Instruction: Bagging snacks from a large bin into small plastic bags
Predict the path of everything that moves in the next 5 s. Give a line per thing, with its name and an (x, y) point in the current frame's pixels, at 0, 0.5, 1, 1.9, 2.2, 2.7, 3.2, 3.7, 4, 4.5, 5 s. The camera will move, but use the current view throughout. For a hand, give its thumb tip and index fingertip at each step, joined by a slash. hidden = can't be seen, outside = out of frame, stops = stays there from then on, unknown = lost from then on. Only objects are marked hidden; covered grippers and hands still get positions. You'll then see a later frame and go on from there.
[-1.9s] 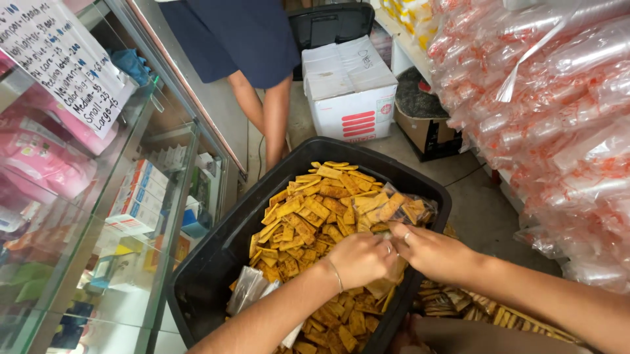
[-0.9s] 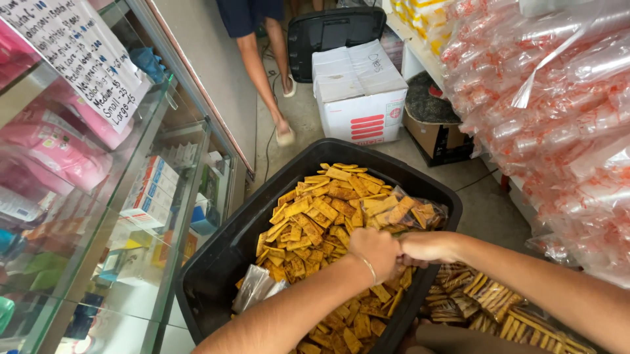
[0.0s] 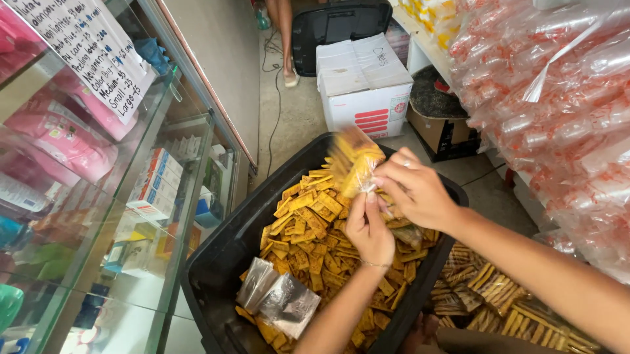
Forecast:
clear bag filled with yellow crackers: (355, 162) (393, 240) (395, 346) (324, 188) (395, 258) (392, 324) (392, 275) (400, 261) (410, 270) (418, 273) (417, 284)
left hand: (367, 195)/(383, 192) (378, 232)/(378, 236) (375, 323)/(368, 336) (366, 241)/(376, 237) (366, 227)/(381, 233) (387, 301)/(379, 311) (367, 222)/(374, 223) (379, 232)/(387, 243) (396, 249)/(408, 256) (422, 260)/(424, 258) (413, 259)/(416, 258)
right hand: (377, 178)/(371, 183) (406, 231)/(411, 232) (407, 333)/(425, 340) (408, 222)/(393, 222) (408, 253)/(406, 246) (413, 306)/(422, 311) (401, 207)/(385, 204) (416, 233)/(418, 243) (415, 256)/(431, 253) (415, 257)/(425, 263) (417, 269)/(412, 262)

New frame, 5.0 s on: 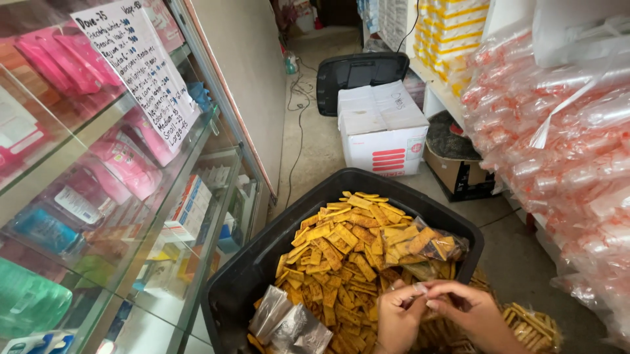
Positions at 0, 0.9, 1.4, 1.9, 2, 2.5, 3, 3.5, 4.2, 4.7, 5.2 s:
clear bag filled with yellow crackers: (431, 320) (432, 326) (433, 318) (437, 312) (441, 315) (439, 323) (439, 313) (438, 318) (435, 305) stops
left hand: (427, 294)/(431, 293) (422, 306)/(426, 300) (430, 304)/(433, 295) (428, 295)/(430, 286) (439, 301)/(426, 278) (436, 300)/(433, 289) (438, 303)/(422, 268) (432, 303)/(418, 279) (429, 292)/(406, 269) (425, 285)/(429, 273) (427, 285)/(430, 287)
right hand: (432, 304)/(427, 297) (435, 291)/(430, 290) (437, 287)/(432, 288) (441, 289)/(436, 287) (439, 290)/(435, 285) (443, 299)/(427, 296) (440, 287)/(429, 286) (438, 303)/(430, 300) (434, 287)/(437, 296) (436, 285)/(433, 291) (436, 286)/(437, 283)

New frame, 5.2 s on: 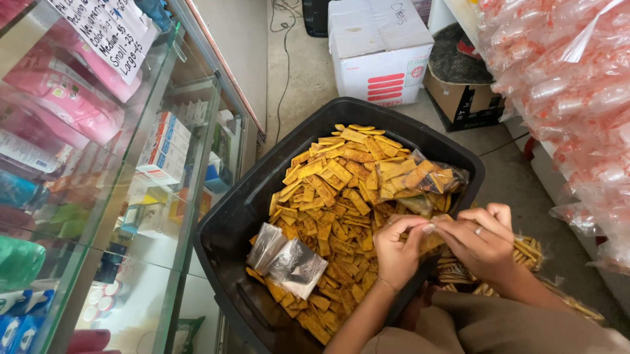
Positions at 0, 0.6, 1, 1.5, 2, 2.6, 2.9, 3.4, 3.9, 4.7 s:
clear bag filled with yellow crackers: (433, 239) (423, 230) (428, 237) (430, 241) (429, 249) (443, 263) (432, 245) (438, 242) (431, 245) (429, 241)
left hand: (426, 222)/(428, 223) (398, 221)/(402, 223) (413, 217)/(415, 220) (415, 215)/(415, 219) (432, 223)/(430, 219) (446, 243)/(449, 246) (423, 228)/(427, 230) (446, 229)/(445, 228) (438, 227)/(435, 225) (432, 225)/(427, 211)
right hand: (436, 224)/(438, 221) (459, 217)/(450, 223) (428, 227)/(429, 228) (430, 233)/(434, 225) (435, 225)/(437, 217) (452, 209)/(449, 212) (453, 214)/(446, 216) (441, 219)/(452, 213) (436, 238)/(440, 224) (432, 230)/(432, 227)

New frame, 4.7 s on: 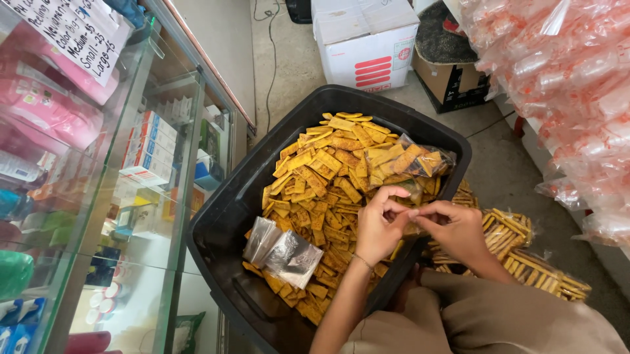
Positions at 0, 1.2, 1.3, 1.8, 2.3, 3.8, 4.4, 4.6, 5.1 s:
clear bag filled with yellow crackers: (412, 227) (415, 226) (417, 227) (423, 231) (416, 235) (423, 248) (423, 238) (426, 238) (425, 226)
left hand: (415, 211)/(408, 197) (415, 218)/(416, 213) (414, 217)/(417, 214) (417, 221)/(416, 219) (412, 223)/(414, 224) (420, 223)/(424, 217) (410, 222)/(408, 219) (413, 220)/(412, 219) (419, 223)/(417, 226)
right hand: (415, 216)/(415, 212) (420, 211)/(419, 209) (419, 212)/(419, 209) (422, 215)/(420, 213) (421, 222)/(419, 220) (464, 232)/(436, 225) (422, 218)/(422, 217) (427, 216)/(429, 212) (432, 209)/(434, 210)

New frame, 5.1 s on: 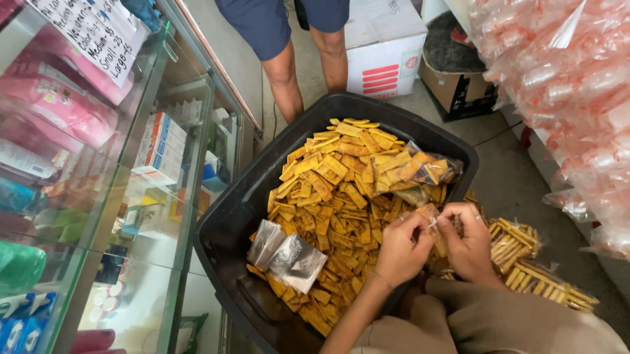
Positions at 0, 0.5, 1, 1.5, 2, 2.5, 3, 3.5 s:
clear bag filled with yellow crackers: (433, 234) (435, 234) (434, 235) (440, 240) (440, 246) (446, 246) (439, 249) (442, 245)
left hand: (428, 230)/(426, 234) (425, 233)/(424, 235) (432, 227)/(427, 235) (434, 232)/(426, 240) (431, 238)/(426, 250) (441, 243)/(435, 250) (429, 238)/(425, 254) (434, 237)/(430, 252)
right hand: (441, 216)/(443, 217) (438, 222)/(439, 210) (438, 222)/(444, 228) (442, 222)/(459, 237) (448, 234)/(455, 237) (448, 234)/(456, 241) (437, 242)/(443, 249) (446, 225)/(450, 248)

